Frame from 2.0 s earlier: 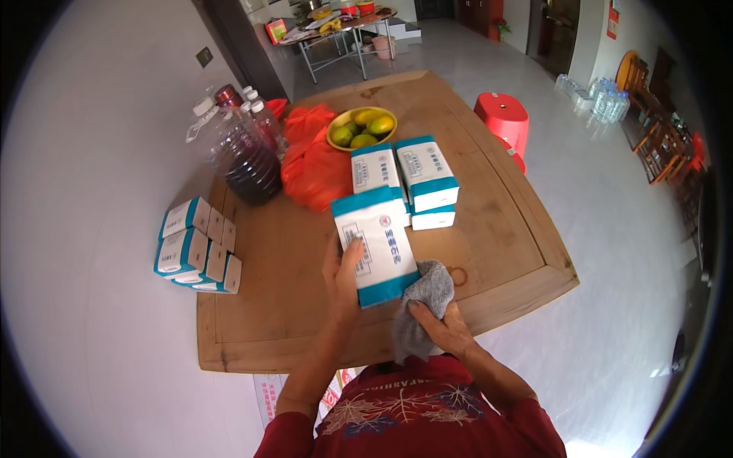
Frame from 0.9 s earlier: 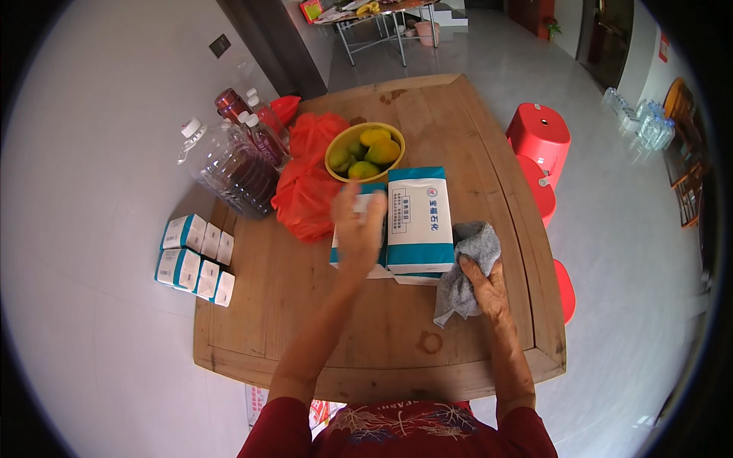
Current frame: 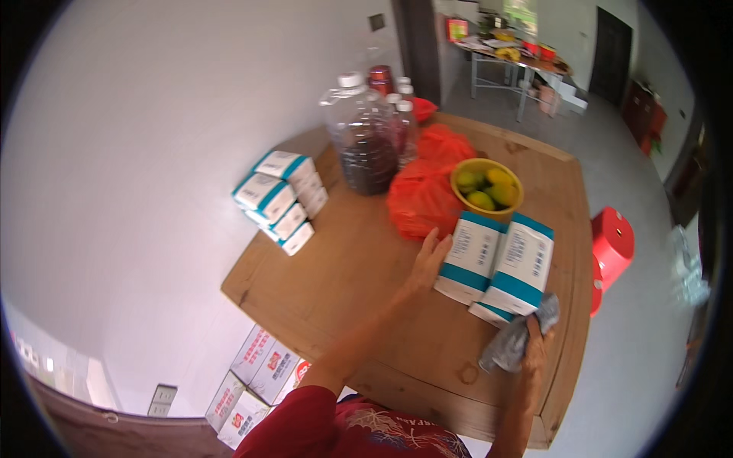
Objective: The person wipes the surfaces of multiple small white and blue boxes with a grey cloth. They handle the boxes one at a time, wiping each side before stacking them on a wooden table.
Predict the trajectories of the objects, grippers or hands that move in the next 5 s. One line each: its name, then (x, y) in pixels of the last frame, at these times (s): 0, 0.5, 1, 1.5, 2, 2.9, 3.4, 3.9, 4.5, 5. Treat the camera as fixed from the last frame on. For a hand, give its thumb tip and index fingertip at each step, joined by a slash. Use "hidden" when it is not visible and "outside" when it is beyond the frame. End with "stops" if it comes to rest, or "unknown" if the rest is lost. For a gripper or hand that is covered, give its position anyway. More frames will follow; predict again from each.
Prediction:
grey cloth: (519, 333) (484, 372) (354, 299) (315, 247) (338, 289) (370, 339) (422, 348) (433, 355) (431, 350) (360, 350)
white and blue tissue box: (263, 197) (262, 198) (269, 198) (273, 198) (293, 230) (417, 335) (400, 341) (404, 343) (400, 349) (420, 361)
left hand: (447, 237)/(436, 231) (255, 197)/(233, 191) (241, 204)/(253, 204) (250, 203)/(254, 201) (273, 253)/(259, 237) (381, 351)/(386, 310) (387, 365)/(376, 305) (385, 363)/(385, 309) (381, 369)/(389, 319) (375, 373)/(383, 340)
right hand: (531, 316)/(535, 308) (493, 363)/(507, 354) (351, 281)/(363, 277) (305, 232)/(312, 210) (338, 284)/(343, 265) (359, 333)/(373, 313) (398, 334)/(410, 317) (428, 347)/(444, 332) (416, 343)/(434, 324) (347, 357)/(349, 335)

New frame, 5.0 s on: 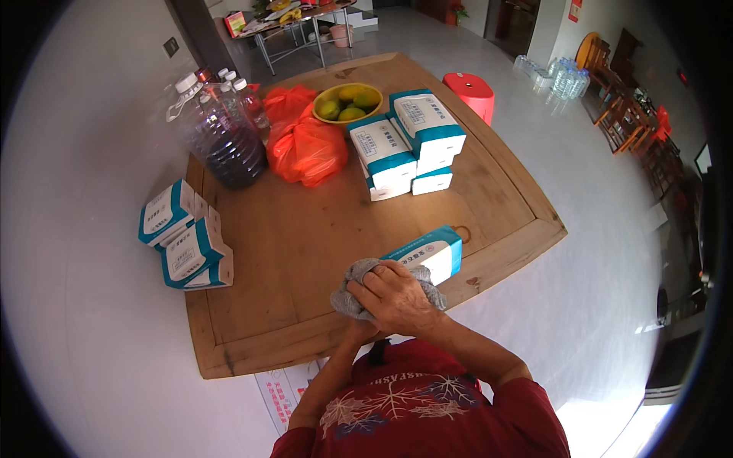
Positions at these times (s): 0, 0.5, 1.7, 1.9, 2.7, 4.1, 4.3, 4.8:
grey cloth: (372, 289) (438, 269) (440, 282) (440, 254) (452, 228) (429, 256) (423, 243) (401, 271)
white and blue tissue box: (419, 262) (414, 278) (395, 261) (399, 262) (425, 258) (396, 277) (399, 270) (351, 254)
left hand: (395, 309)/(375, 275) (412, 303)/(394, 270) (370, 272)/(360, 254) (374, 271)/(365, 251) (409, 256)/(394, 244) (359, 259)/(390, 243) (361, 255)/(391, 238) (329, 262)/(361, 237)
right hand: (368, 307)/(353, 284) (430, 252)/(440, 238) (443, 261)/(443, 245) (443, 229)/(440, 228) (443, 218)/(435, 206) (424, 236)/(404, 235) (418, 218)/(395, 226) (400, 290)/(391, 257)

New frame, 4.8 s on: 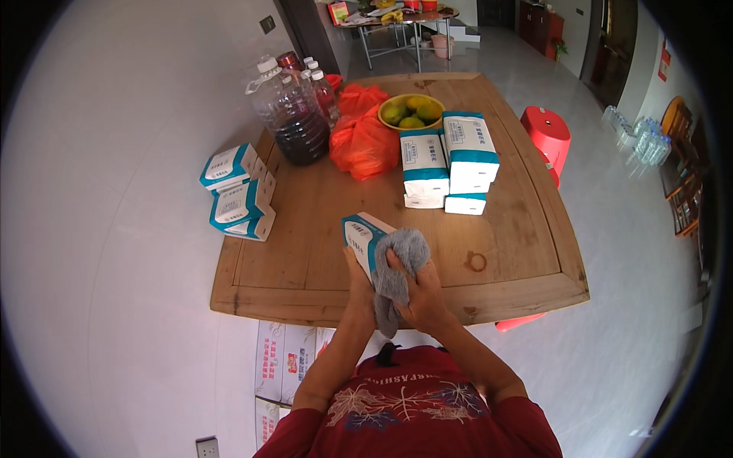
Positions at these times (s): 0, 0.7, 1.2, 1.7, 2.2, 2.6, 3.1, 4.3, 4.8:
grey cloth: (397, 271) (428, 277) (435, 263) (442, 273) (417, 281) (384, 249) (381, 254) (377, 282) (382, 269)
white and blue tissue box: (369, 246) (392, 264) (403, 281) (406, 281) (384, 251) (361, 257) (359, 258) (367, 252) (359, 257)
left hand: (346, 246)/(383, 235) (369, 247)/(404, 243) (411, 287)/(394, 250) (419, 305)/(403, 258) (401, 290)/(370, 233) (355, 265)/(355, 235) (359, 265)/(359, 232) (325, 245)/(370, 237) (318, 244)/(353, 228)
right hand: (393, 290)/(389, 255) (424, 277)/(417, 259) (429, 260)/(424, 241) (437, 268)/(434, 256) (415, 281)/(411, 263) (377, 251)/(380, 226) (373, 242)/(374, 220) (362, 307)/(348, 277) (375, 255)/(379, 232)

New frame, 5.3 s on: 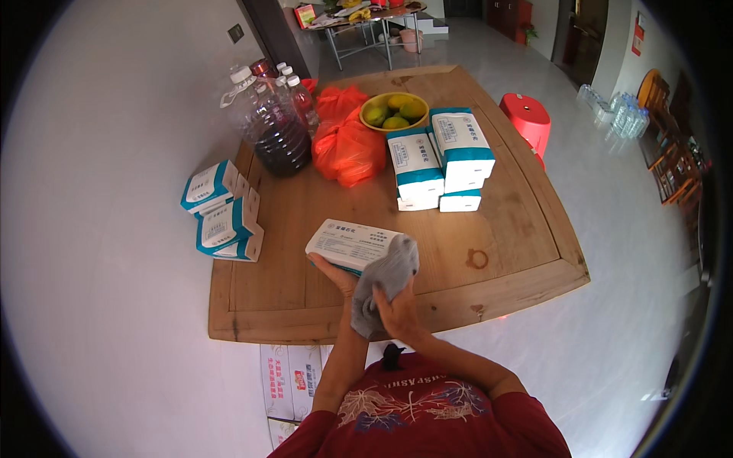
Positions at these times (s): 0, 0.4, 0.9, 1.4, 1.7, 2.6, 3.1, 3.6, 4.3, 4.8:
grey cloth: (384, 282) (383, 277) (435, 270) (456, 263) (426, 279) (438, 285) (412, 272) (428, 274) (430, 284) (411, 282)
white and blue tissue box: (356, 248) (360, 248) (395, 258) (403, 283) (402, 281) (401, 282) (400, 287) (404, 281) (386, 280) (412, 284)
left hand: (308, 257)/(339, 229) (326, 253)/(358, 232) (410, 269)/(385, 224) (436, 305)/(426, 249) (406, 309)/(371, 245) (400, 310)/(358, 246) (388, 289)/(366, 248) (400, 264)/(394, 253) (361, 267)/(382, 260) (396, 278)/(384, 256)
right hand: (377, 290)/(389, 263) (375, 292)/(375, 259) (433, 265)/(428, 249) (454, 247)/(457, 236) (415, 291)/(414, 259) (432, 295)/(428, 269) (392, 254)/(398, 245) (424, 266)/(423, 246) (422, 273)/(413, 263) (409, 305)/(401, 274)

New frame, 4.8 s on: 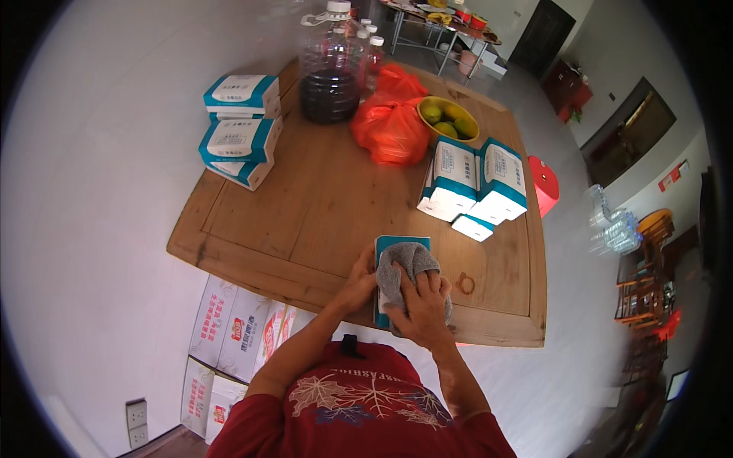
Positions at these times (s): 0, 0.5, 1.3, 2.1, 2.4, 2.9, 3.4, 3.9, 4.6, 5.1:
grey cloth: (408, 278) (397, 260) (437, 231) (400, 260) (407, 308) (433, 251) (446, 297) (423, 283) (413, 268) (411, 306)
white and blue tissue box: (401, 281) (405, 285) (396, 265) (402, 276) (406, 270) (410, 278) (405, 267) (388, 240) (384, 253) (388, 258)
left hand: (390, 268)/(385, 242) (401, 289)/(395, 249) (385, 260)/(388, 239) (385, 229)/(402, 233) (402, 237)/(405, 240) (396, 241)/(397, 242) (380, 241)/(382, 237) (372, 236)/(372, 225) (371, 253)/(366, 227) (367, 244)/(372, 229)
right hand: (396, 299)/(402, 267) (397, 272)/(378, 257) (431, 240)/(425, 231) (394, 281)/(385, 261) (386, 335)/(379, 322) (429, 256)/(429, 241) (442, 295)/(451, 279) (408, 283)/(435, 265) (398, 285)/(414, 254) (412, 295)/(406, 285)

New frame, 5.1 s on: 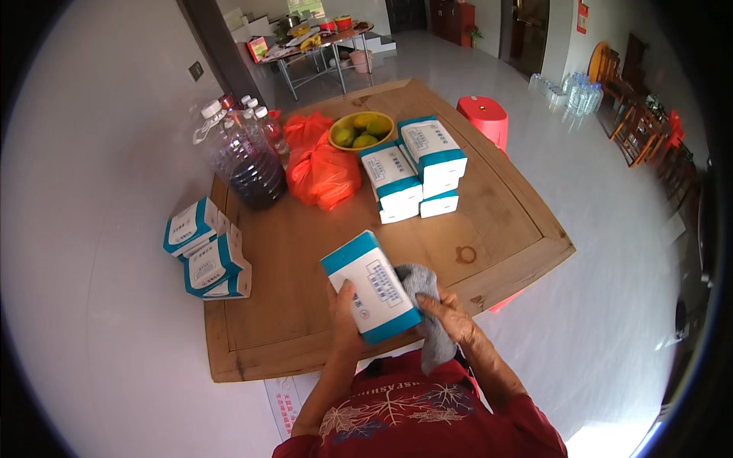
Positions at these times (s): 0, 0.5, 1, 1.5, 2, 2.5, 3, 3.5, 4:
grey cloth: (426, 307) (444, 279) (446, 282) (454, 279) (454, 278) (302, 274) (384, 288) (405, 275) (429, 265)
white and blue tissue box: (370, 287) (370, 185) (389, 156) stops
white and blue tissue box: (212, 264) (212, 264) (212, 264) (212, 264) (217, 267) (225, 265) (321, 279) (404, 270) (411, 283)
left hand: (353, 284)/(352, 270) (342, 177)/(342, 176) (368, 145)/(367, 153) (349, 161)/(336, 162) (200, 272)/(179, 285) (207, 278)/(203, 281) (309, 299)/(292, 286) (397, 298)/(376, 269) (412, 314)/(386, 277)
right hand: (419, 299)/(411, 293) (440, 284)/(440, 266) (442, 290)/(443, 265) (450, 284)/(451, 263) (451, 274)/(452, 257) (291, 262)/(295, 254) (366, 275)/(362, 263) (403, 297)/(402, 263) (422, 277)/(424, 257)

